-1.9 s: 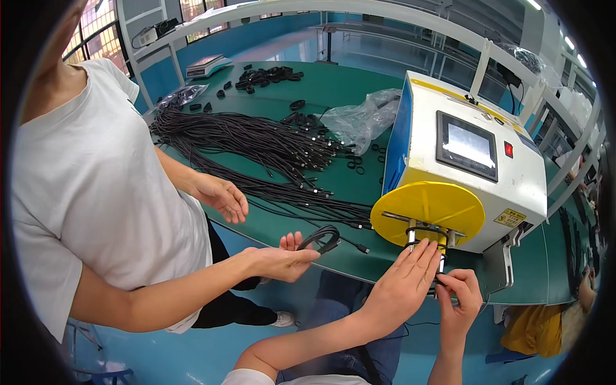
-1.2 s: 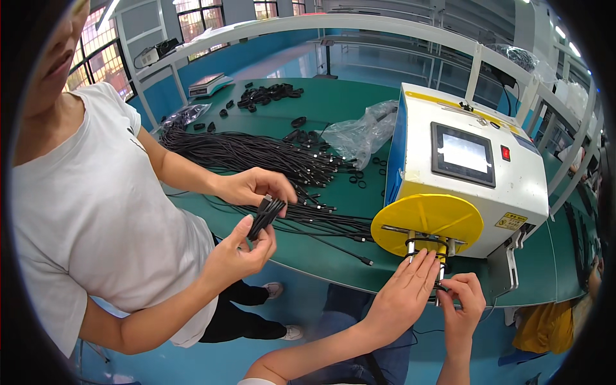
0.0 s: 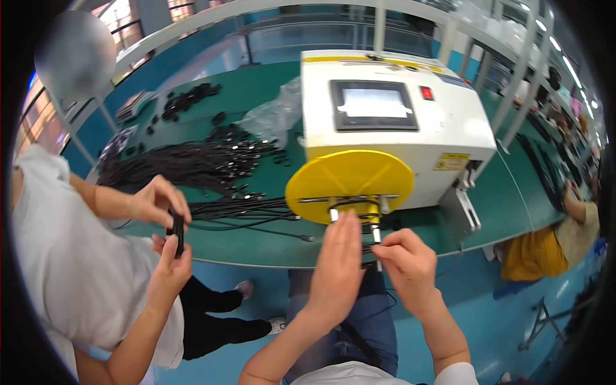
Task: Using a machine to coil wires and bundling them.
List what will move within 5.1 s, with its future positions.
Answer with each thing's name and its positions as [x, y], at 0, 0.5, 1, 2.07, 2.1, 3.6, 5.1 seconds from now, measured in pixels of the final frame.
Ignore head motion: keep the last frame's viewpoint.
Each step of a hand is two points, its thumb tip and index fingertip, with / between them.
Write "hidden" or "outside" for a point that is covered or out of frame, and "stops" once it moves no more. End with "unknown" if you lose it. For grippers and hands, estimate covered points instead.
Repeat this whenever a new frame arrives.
coiled black cable: [358, 231] [407, 231] [417, 232] [445, 222] [445, 221] [415, 329] [370, 328]
left hand: [363, 262]/[356, 218] [400, 269]/[406, 205] [411, 247]/[417, 201] [441, 247]/[453, 200] [442, 247]/[453, 200] [396, 335]/[413, 312] [378, 341]/[378, 319]
right hand: [380, 254]/[379, 250] [420, 250]/[418, 244] [431, 218]/[428, 210] [446, 213]/[443, 203] [445, 212]/[443, 202] [409, 323]/[414, 315] [378, 335]/[371, 333]

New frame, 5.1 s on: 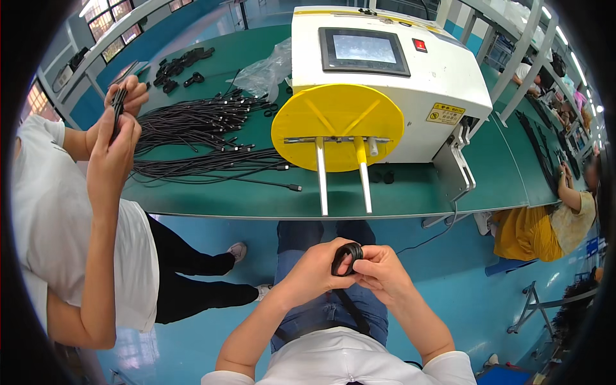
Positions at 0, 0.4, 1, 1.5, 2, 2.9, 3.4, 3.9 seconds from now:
left hand: [356, 278]/[355, 249] [354, 277]/[356, 245] [347, 266]/[346, 224] [323, 255]/[334, 234] [321, 260]/[327, 238] [330, 263]/[330, 233] [362, 259]/[348, 215] [352, 252]/[366, 248]
right hand: [354, 267]/[345, 263] [368, 262]/[356, 263] [347, 246]/[347, 237] [351, 238]/[348, 231] [347, 246]/[337, 236] [352, 250]/[342, 236] [348, 242]/[340, 230] [349, 246]/[336, 231]

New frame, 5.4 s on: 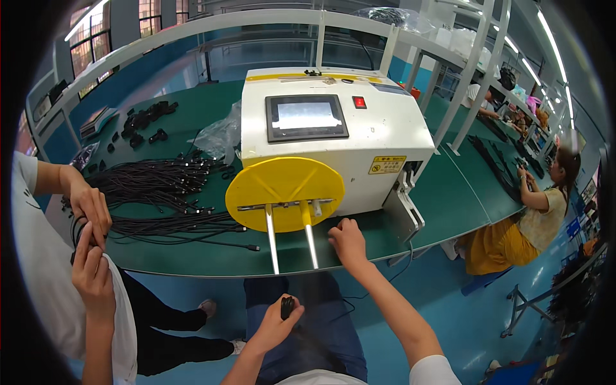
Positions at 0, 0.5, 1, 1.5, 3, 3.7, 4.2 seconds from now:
coiled black cable: [287, 307] [284, 273] [280, 272] [274, 272] [267, 290] [270, 303] [265, 312]
left hand: [301, 307]/[296, 307] [299, 272]/[299, 258] [290, 268]/[288, 266] [283, 269]/[282, 266] [269, 292]/[262, 281] [273, 310]/[266, 298] [272, 326]/[263, 296]
right hand: [333, 238]/[333, 232] [311, 254]/[310, 255] [298, 267]/[297, 267] [305, 245]/[308, 240] [271, 298]/[267, 290] [266, 316]/[264, 308] [269, 319]/[267, 315]

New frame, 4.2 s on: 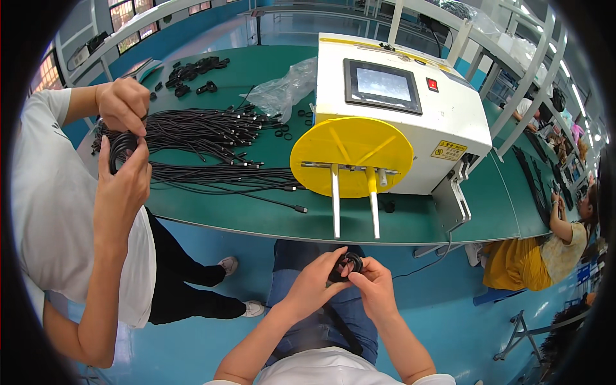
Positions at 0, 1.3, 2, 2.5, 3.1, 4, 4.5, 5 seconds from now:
coiled black cable: [346, 267] [309, 334] [330, 290] [357, 266] [360, 265] [360, 262] [353, 265] [349, 265]
left hand: [347, 283]/[345, 248] [318, 357]/[307, 325] [334, 323]/[323, 294] [357, 295]/[348, 270] [359, 291]/[355, 269] [343, 273]/[350, 258] [339, 269]/[338, 248] [339, 268]/[345, 265]
right hand: [350, 275]/[348, 270] [317, 350]/[314, 349] [343, 301]/[339, 291] [369, 270]/[368, 267] [366, 275]/[369, 270] [381, 255]/[379, 246] [366, 260]/[360, 250] [364, 261]/[356, 257]

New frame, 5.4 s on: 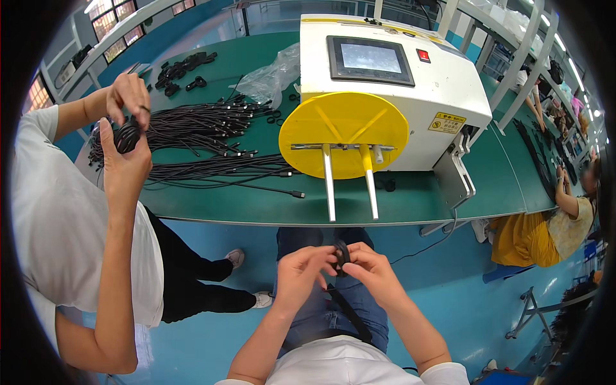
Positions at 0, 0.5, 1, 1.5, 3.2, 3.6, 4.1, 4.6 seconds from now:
coiled black cable: [341, 257] [341, 269] [347, 266] [348, 261] [363, 258] [364, 256] [357, 248] [344, 252]
left hand: [326, 259]/[332, 254] [332, 260]/[337, 247] [342, 264]/[344, 247] [346, 260]/[345, 242] [367, 275]/[358, 265] [360, 274]/[358, 265] [352, 257]/[354, 248] [340, 253]/[345, 244]
right hand: [343, 270]/[340, 261] [355, 259]/[344, 260] [351, 263]/[350, 240] [354, 262]/[355, 226] [374, 253]/[369, 236] [373, 253]/[369, 235] [366, 257]/[360, 246] [351, 261]/[349, 246]

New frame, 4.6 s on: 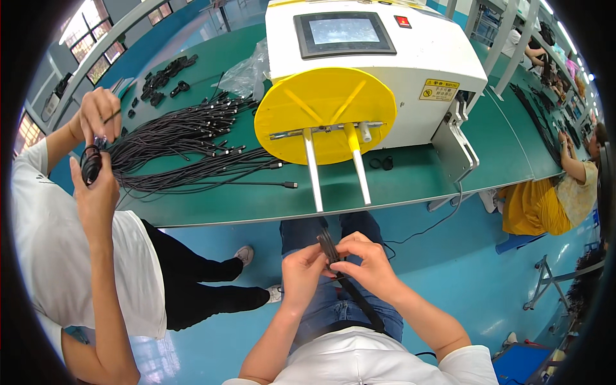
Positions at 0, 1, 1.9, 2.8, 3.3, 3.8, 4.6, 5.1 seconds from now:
coiled black cable: [329, 252] [341, 254] [318, 275] [331, 269] [328, 266] [323, 272] [335, 259] [337, 262]
left hand: [326, 253]/[331, 243] [346, 279]/[335, 262] [313, 269]/[318, 259] [321, 265]/[323, 260] [320, 261]/[321, 264] [307, 256]/[305, 245] [329, 266]/[331, 256] [343, 281]/[335, 275]
right hand: [337, 263]/[333, 247] [346, 273]/[339, 263] [320, 292]/[317, 284] [329, 287]/[333, 274] [331, 277]/[329, 276] [329, 278]/[323, 278] [343, 262]/[335, 250] [339, 263]/[330, 258]

